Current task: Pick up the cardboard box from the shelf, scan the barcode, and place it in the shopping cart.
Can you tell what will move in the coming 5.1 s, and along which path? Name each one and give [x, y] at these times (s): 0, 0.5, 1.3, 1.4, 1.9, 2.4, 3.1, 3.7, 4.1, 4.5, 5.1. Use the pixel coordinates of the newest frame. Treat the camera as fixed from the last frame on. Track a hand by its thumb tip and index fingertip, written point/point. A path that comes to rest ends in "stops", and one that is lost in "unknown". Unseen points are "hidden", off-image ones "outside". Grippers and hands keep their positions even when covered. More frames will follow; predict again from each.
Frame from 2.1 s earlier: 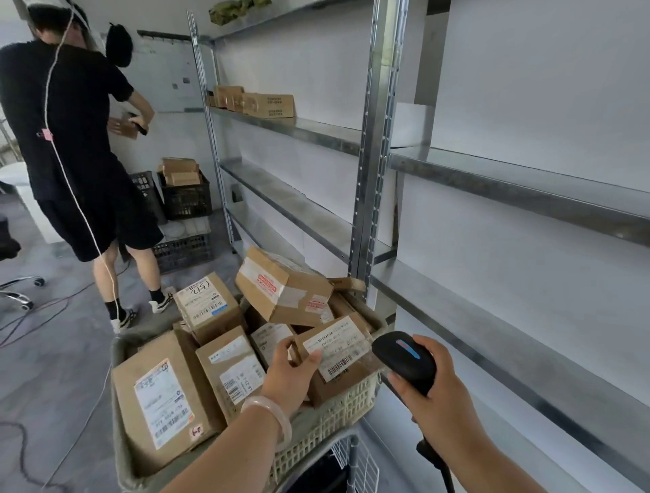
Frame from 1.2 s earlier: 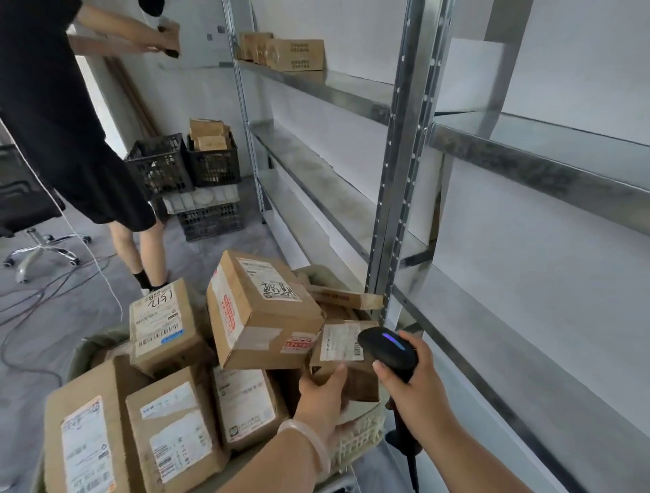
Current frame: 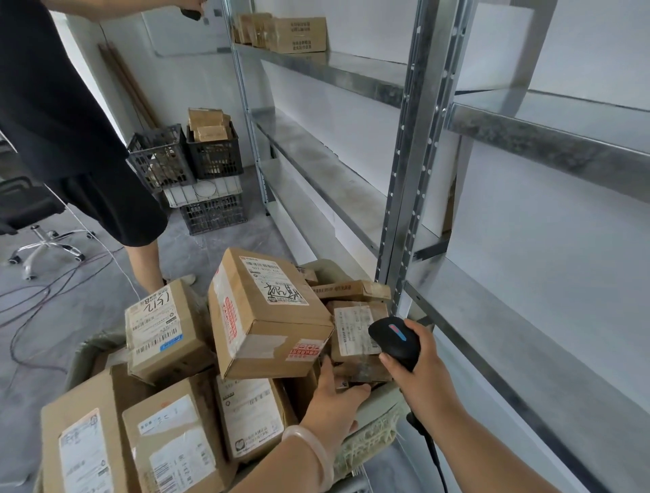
black barcode scanner: [396, 343] [403, 346] [474, 414] [532, 465] hidden hidden hidden hidden hidden hidden hidden
left hand: [365, 383]/[327, 350] [368, 382]/[330, 347] [423, 412]/[398, 337] [468, 452]/[444, 356] unknown
right hand: [381, 355]/[404, 319] [388, 358]/[410, 323] [445, 427]/[493, 393] [494, 470]/[559, 441] unknown

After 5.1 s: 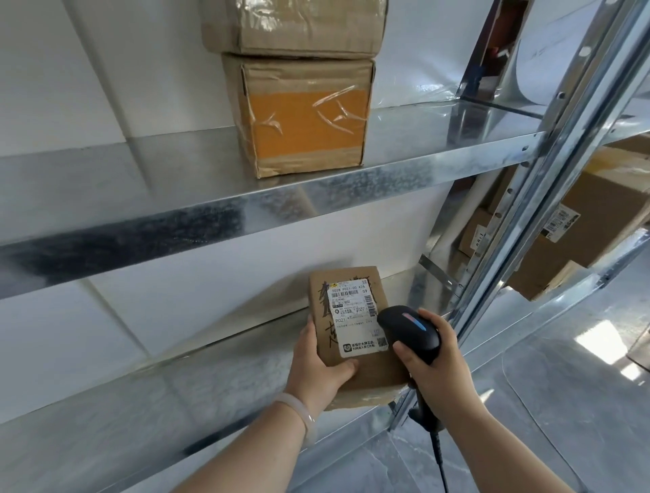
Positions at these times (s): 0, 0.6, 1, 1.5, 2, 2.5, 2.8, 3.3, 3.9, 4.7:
black barcode scanner: [411, 333] [320, 379] outside hidden hidden hidden hidden hidden hidden hidden
cardboard box with black handwriting and white label: [352, 333] [266, 349] [47, 452] outside outside outside outside hidden hidden hidden
left hand: [358, 364]/[324, 315] [264, 395]/[226, 343] outside outside outside outside outside unknown
right hand: [394, 345]/[416, 313] [302, 408]/[325, 358] outside unknown

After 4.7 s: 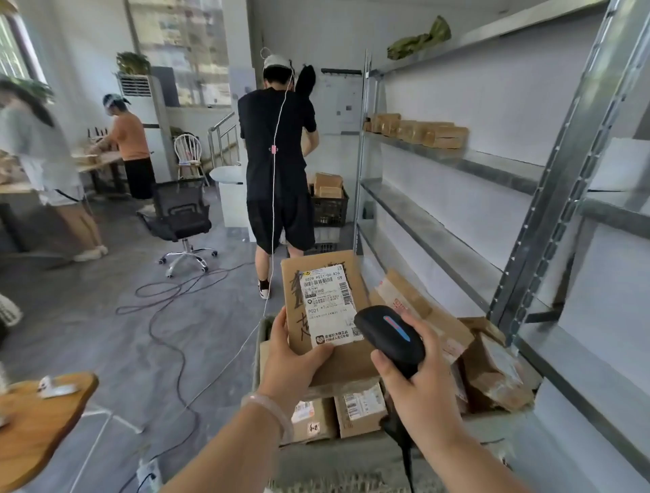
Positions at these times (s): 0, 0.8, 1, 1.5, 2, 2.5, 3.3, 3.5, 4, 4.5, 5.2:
black barcode scanner: [392, 340] [281, 292] [273, 286] [285, 275] [300, 294] [299, 294] [322, 299] [379, 323] hidden hidden hidden
cardboard box with black handwriting and white label: [327, 320] [257, 293] [255, 294] [263, 273] [277, 298] [279, 299] [275, 297] [275, 297] hidden hidden hidden
left hand: [332, 342]/[294, 304] [253, 295]/[241, 274] [248, 292]/[239, 277] [262, 284]/[249, 263] [281, 304]/[262, 287] [284, 311]/[276, 287] [314, 292]/[312, 255] [366, 306]/[366, 259] unknown
right hand: [372, 358]/[398, 318] [267, 298]/[288, 278] [257, 292]/[280, 275] [274, 275]/[293, 263] [289, 290]/[309, 285] [289, 292]/[308, 283] [306, 301]/[338, 284] [360, 330]/[391, 304] unknown

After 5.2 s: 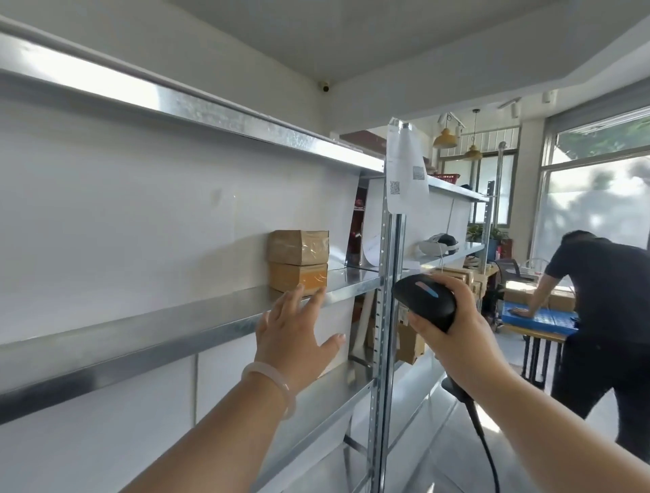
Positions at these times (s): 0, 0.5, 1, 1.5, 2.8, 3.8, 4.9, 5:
black barcode scanner: [428, 302] [387, 257] [356, 235] [350, 229] [293, 315] hidden hidden hidden
taped cardboard box with pale yellow label: [299, 247] [299, 247] [306, 247] [306, 244] [231, 338] hidden hidden hidden
left hand: [341, 327]/[323, 280] [340, 274]/[322, 243] [319, 252]/[300, 221] [310, 248]/[299, 227] [240, 344]/[209, 305] unknown
right hand: [410, 315]/[429, 280] [378, 268]/[390, 242] [350, 241]/[361, 222] [343, 235]/[354, 218] [284, 340]/[297, 299] unknown

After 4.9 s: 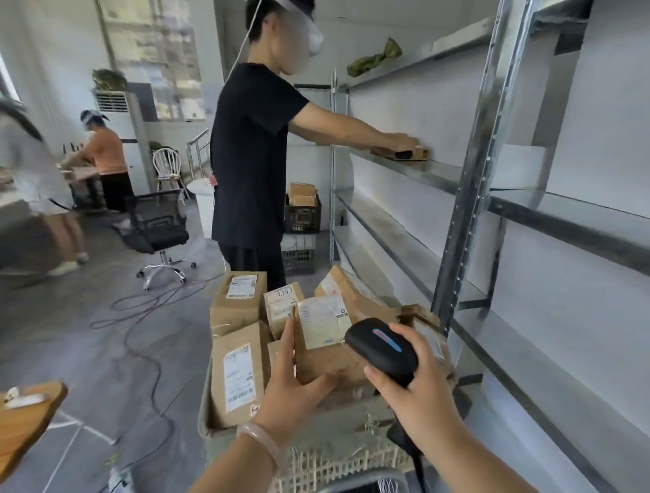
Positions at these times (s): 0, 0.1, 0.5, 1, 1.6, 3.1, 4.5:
black barcode scanner: [383, 352] [352, 332] [313, 276] [315, 272] [317, 272] outside hidden
taped cardboard box with pale yellow label: [328, 341] [303, 321] [270, 277] [281, 275] [281, 275] hidden hidden
left hand: [335, 376]/[300, 316] [309, 355]/[280, 299] [283, 293]/[264, 262] [298, 295]/[278, 262] [296, 295]/[277, 265] outside unknown
right hand: [365, 372]/[387, 329] [335, 350]/[356, 311] [297, 283]/[319, 260] [301, 277]/[322, 257] [304, 278]/[324, 258] outside unknown

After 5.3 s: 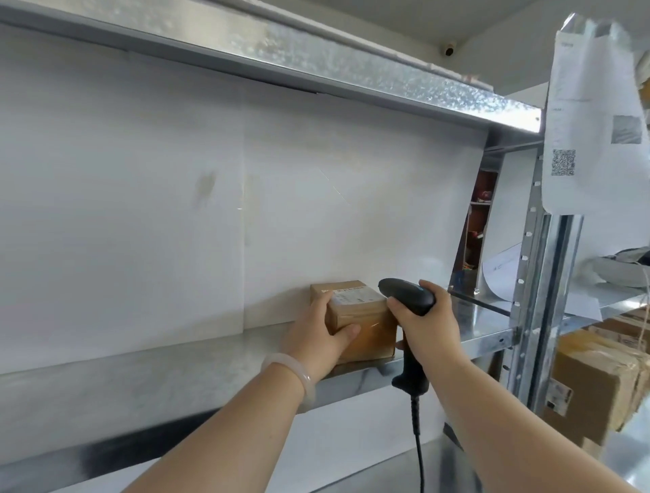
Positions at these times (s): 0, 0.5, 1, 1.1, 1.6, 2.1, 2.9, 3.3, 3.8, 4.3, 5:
black barcode scanner: [408, 300] [401, 313] [293, 427] [218, 469] hidden hidden hidden hidden hidden hidden hidden
small cardboard box with orange side: [354, 321] [342, 312] [215, 383] [127, 419] hidden hidden hidden hidden hidden hidden hidden
left hand: [357, 322]/[333, 287] [343, 323]/[319, 287] [208, 437]/[180, 349] outside/[92, 380] unknown
right hand: [394, 296]/[421, 277] [380, 327]/[411, 293] [263, 461]/[306, 401] outside/[230, 438] unknown

